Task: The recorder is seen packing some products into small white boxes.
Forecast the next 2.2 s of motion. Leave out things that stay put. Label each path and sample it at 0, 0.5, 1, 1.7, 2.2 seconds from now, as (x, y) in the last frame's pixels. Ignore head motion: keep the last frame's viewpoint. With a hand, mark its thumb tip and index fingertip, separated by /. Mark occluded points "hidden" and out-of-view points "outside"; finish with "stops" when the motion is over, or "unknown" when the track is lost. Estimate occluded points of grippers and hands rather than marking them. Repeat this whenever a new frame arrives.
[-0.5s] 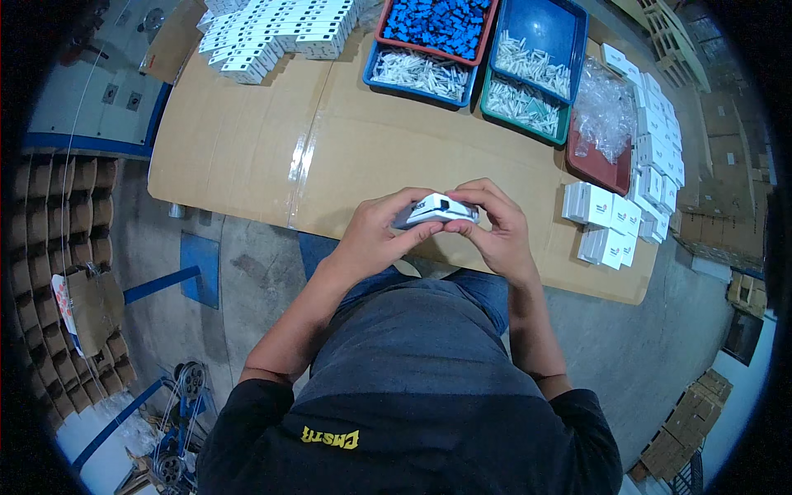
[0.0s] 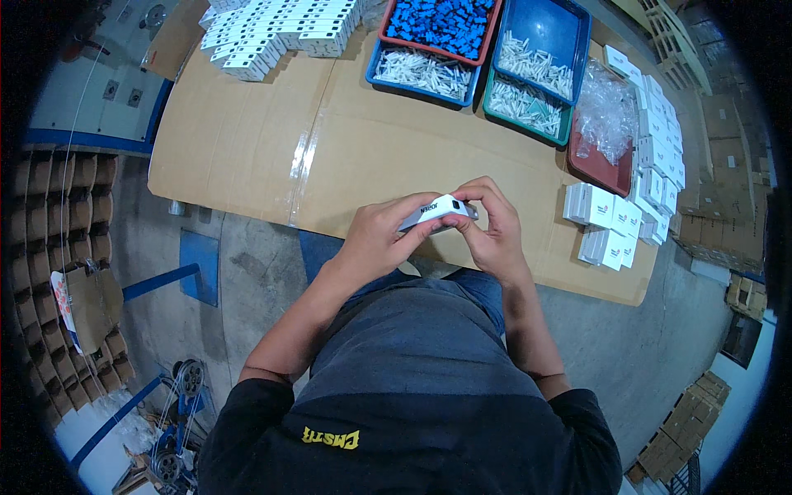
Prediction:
small white printed box: (438, 212) (447, 199) (434, 183) (493, 171) (445, 193)
left hand: (431, 224)/(435, 196) (436, 211)/(435, 187) (423, 180)/(421, 167) (374, 165)/(385, 162) (324, 154)/(319, 145)
right hand: (445, 220)/(454, 197) (453, 220)/(458, 194) (451, 200)/(453, 180) (508, 173)/(486, 159) (453, 198)/(451, 185)

